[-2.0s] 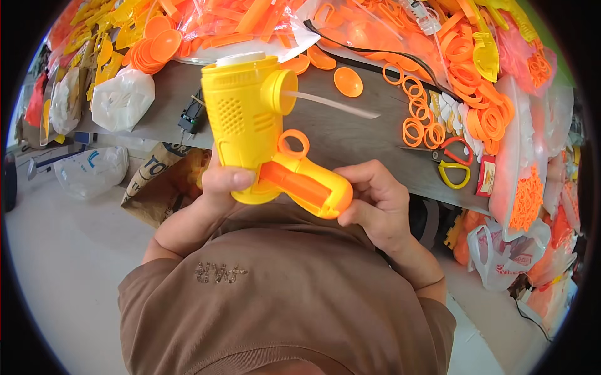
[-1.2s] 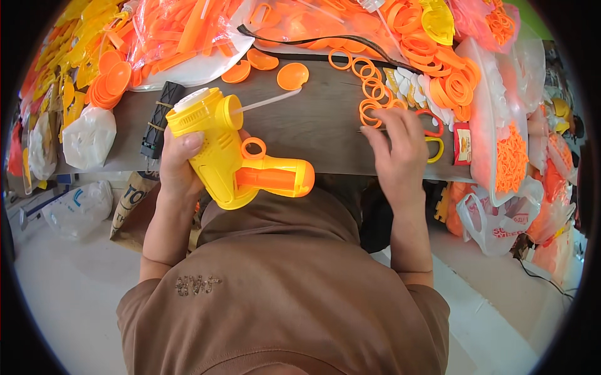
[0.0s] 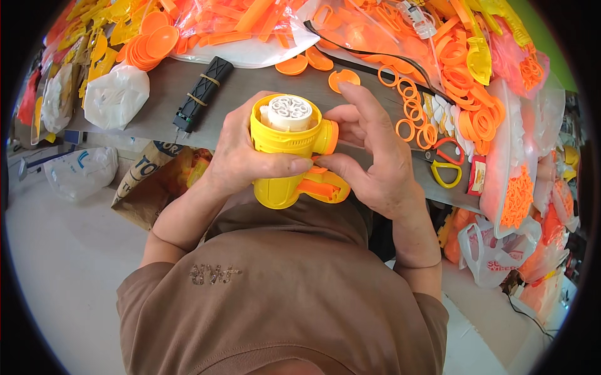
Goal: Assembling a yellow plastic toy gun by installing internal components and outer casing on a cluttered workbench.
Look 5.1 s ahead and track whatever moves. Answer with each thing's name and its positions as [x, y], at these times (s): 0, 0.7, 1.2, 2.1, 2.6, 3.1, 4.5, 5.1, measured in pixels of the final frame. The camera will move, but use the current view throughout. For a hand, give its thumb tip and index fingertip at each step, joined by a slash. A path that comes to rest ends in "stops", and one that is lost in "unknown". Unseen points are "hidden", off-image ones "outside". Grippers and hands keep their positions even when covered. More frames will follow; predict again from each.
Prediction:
yellow toy bubble gun: [284, 155] [282, 195] [314, 158] [334, 173] [323, 177] [322, 175] [314, 206] [323, 194]
small orange ring: [332, 137] [333, 205] [367, 166] [367, 181] [367, 190] [367, 179] [354, 203] [366, 199]
large orange nozzle ring: hidden hidden hidden [364, 141] [347, 147] [342, 126] [332, 176] [349, 161]
left hand: [304, 162]/[299, 113] [294, 241]/[302, 160] [325, 201]/[327, 112] [352, 210]/[365, 136] [330, 205]/[359, 155] [336, 194]/[359, 144] [330, 225]/[341, 154] [344, 215]/[347, 116]
right hand: [322, 162]/[341, 87] [316, 221]/[342, 209] [457, 133]/[457, 122] [351, 164]/[339, 111] [387, 180]/[323, 116] [338, 157]/[318, 117] [335, 212]/[346, 168] [368, 189]/[366, 137]

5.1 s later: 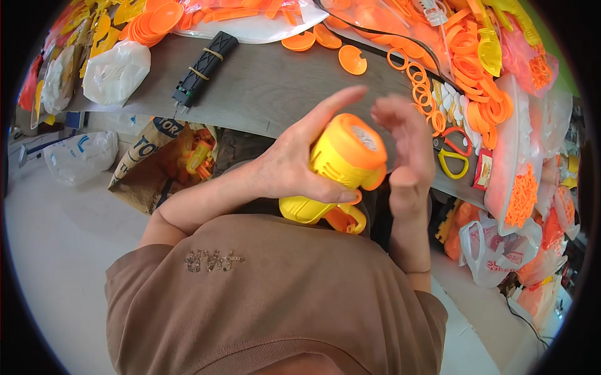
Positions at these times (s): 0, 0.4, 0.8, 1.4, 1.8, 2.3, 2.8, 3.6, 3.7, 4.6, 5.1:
yellow toy bubble gun: [329, 173] [331, 112] [329, 139] [317, 130] [325, 128] [309, 139] [318, 142] [343, 119] [344, 118] [338, 125] [325, 150]
small orange ring: [376, 179] [374, 145] [361, 179] [352, 160] [366, 156] [349, 164] [348, 165] [372, 150] [372, 150] [365, 174] [353, 171]
large orange nozzle ring: [358, 141] [408, 101] [412, 134] [382, 121] [395, 111] [372, 121] [370, 123] [404, 118] [406, 117] [423, 145] [408, 173]
orange top trim strip: hidden hidden hidden hidden [255, 84] [301, 109] [317, 100] [337, 89] [339, 87] [345, 91] [329, 126]
round orange end cap: hidden hidden hidden hidden hidden hidden hidden [170, 2] [167, 4] [262, 100] [253, 132]
left hand: [350, 197]/[357, 95] [310, 142]/[301, 76] [297, 155]/[298, 101] [228, 15]/[228, 13] [237, 84]/[244, 77] [304, 116]/[305, 106] [316, 164]/[317, 98] [167, 10]/[158, 4] [161, 8]/[151, 5] [303, 142]/[287, 55] [270, 142]/[288, 76]
right hand: [379, 168]/[377, 115] [409, 106]/[391, 69] [422, 146]/[390, 103] [392, 117]/[366, 94] [404, 113]/[375, 84] [376, 123]/[353, 95] [381, 119]/[356, 99] [417, 111]/[392, 91] [419, 111]/[393, 90] [432, 161]/[416, 111] [404, 206]/[403, 135]

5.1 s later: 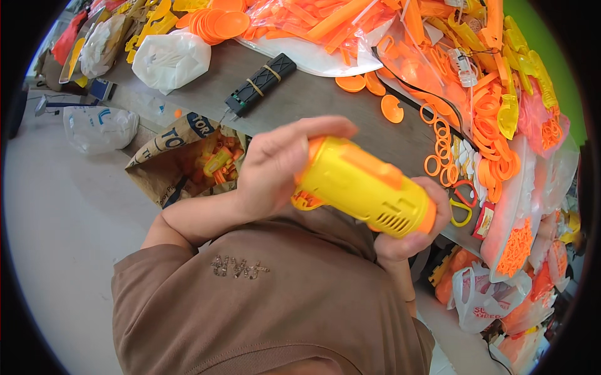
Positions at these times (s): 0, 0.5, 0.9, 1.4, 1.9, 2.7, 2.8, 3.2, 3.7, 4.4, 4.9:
yellow toy bubble gun: [364, 186] [317, 254] [346, 158] [366, 136] [370, 129] [354, 122] [351, 121] [350, 121] [369, 132] [366, 126] [366, 128]
small orange ring: [381, 208] [371, 204] [364, 201] [381, 171] [387, 163] hidden hidden hidden [384, 167] stops
large orange nozzle ring: [427, 216] [422, 192] [417, 175] [411, 156] [416, 146] hidden hidden hidden [412, 150] [410, 143] [411, 145]
orange top trim strip: [372, 167] [317, 258] [356, 126] [369, 110] [370, 103] hidden hidden hidden [370, 106] [366, 100] [368, 102]
round orange end cap: [309, 157] [262, 241] [299, 130] [322, 119] [325, 113] [326, 118] [325, 118] [324, 115] [322, 111] [316, 105] [318, 106]
left hand: [326, 170]/[346, 116] [318, 201]/[351, 209] [312, 67]/[353, 95] [348, 147]/[351, 101] [352, 139]/[349, 94] [356, 141]/[352, 95] [355, 142]/[351, 95] [347, 121]/[351, 96] [338, 116]/[344, 94] [332, 111]/[336, 88] [334, 113]/[338, 90]
right hand: [418, 242]/[425, 184] [356, 297]/[371, 267] [404, 170]/[401, 160] [457, 119]/[454, 118] [444, 68]/[446, 69] [375, 118]/[375, 112] [372, 116]/[372, 112] [372, 119]/[370, 117] [445, 139]/[447, 131] [461, 165]/[466, 158] [457, 161]/[469, 153]

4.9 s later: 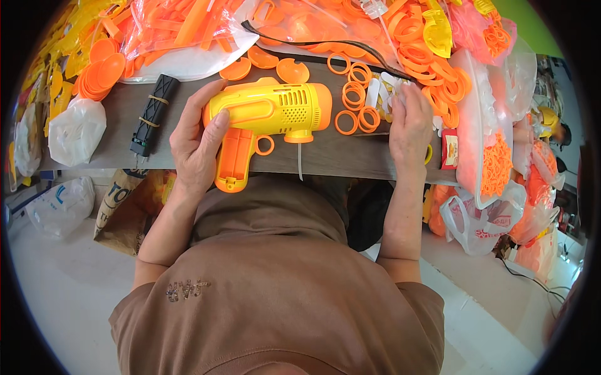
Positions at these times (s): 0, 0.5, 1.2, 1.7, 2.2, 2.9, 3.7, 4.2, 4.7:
orange oval trim frame: [250, 111] [249, 112] [249, 112] [249, 112] [249, 112] [249, 112] [257, 112] [262, 113] [266, 114]
Bubble label: hidden [380, 90] [328, 101] [300, 132] [271, 117] [262, 178] [302, 99] [274, 108] [261, 113]
Bubble label: hidden hidden [301, 111] [243, 123] [239, 129] [244, 162] hidden hidden hidden
left hand: [223, 113]/[222, 85] [213, 117]/[193, 76] [300, 123]/[306, 110] [253, 114]/[269, 114] [263, 128]/[270, 139] [259, 173]/[261, 171] [232, 173]/[218, 159] [232, 166]/[216, 157] [234, 167]/[218, 157]
right hand: [392, 99]/[403, 86] [383, 86]/[388, 84] [337, 100]/[355, 89] [316, 161]/[321, 162] [277, 169]/[269, 158] [280, 187]/[270, 179] [317, 108]/[314, 83] [296, 114]/[286, 85] [279, 119]/[273, 85]

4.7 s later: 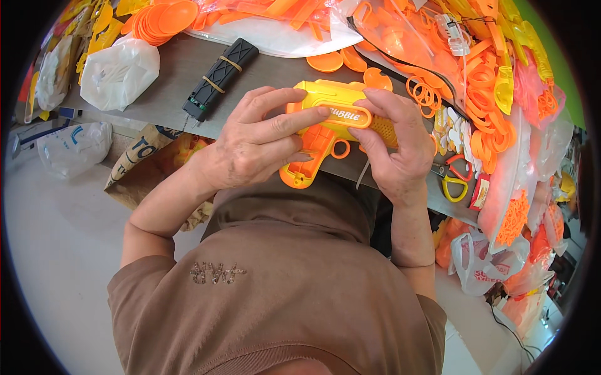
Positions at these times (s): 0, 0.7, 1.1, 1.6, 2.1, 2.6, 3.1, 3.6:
left hand: [298, 158]/[285, 144] [291, 153]/[283, 148] [293, 155]/[292, 148] [295, 149]/[287, 144] stops
right hand: [358, 125]/[369, 92] [349, 149]/[366, 113] [355, 134]/[366, 107] [357, 121]/[364, 99] [358, 119]/[366, 99] [357, 125]/[364, 103] [358, 123]/[363, 101] [353, 142]/[361, 102]

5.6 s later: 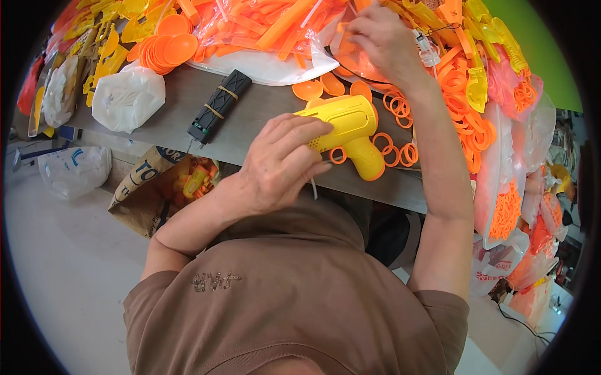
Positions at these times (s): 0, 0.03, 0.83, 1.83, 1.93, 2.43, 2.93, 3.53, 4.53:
Bubble label: hidden hidden hidden [336, 161] [337, 162] [338, 160] [356, 148] [350, 125] [344, 124]
orange oval trim frame: [349, 28] [349, 25] [330, 117] [345, 124] stops
left hand: [322, 174]/[314, 161] [320, 169]/[311, 157] [309, 156]/[302, 147] [314, 152]/[326, 141] [316, 155]/[327, 144] [317, 160]/[327, 146] [323, 148]/[331, 127] [308, 150]/[325, 125] [306, 149]/[330, 127]
right hand: [353, 38]/[351, 31] [358, 35]/[357, 29] [358, 131]/[341, 104] [352, 169]/[350, 162] [354, 176]/[351, 171] [339, 177]/[355, 160] [364, 161]/[379, 147] [363, 132]/[369, 109] [362, 121]/[360, 109]

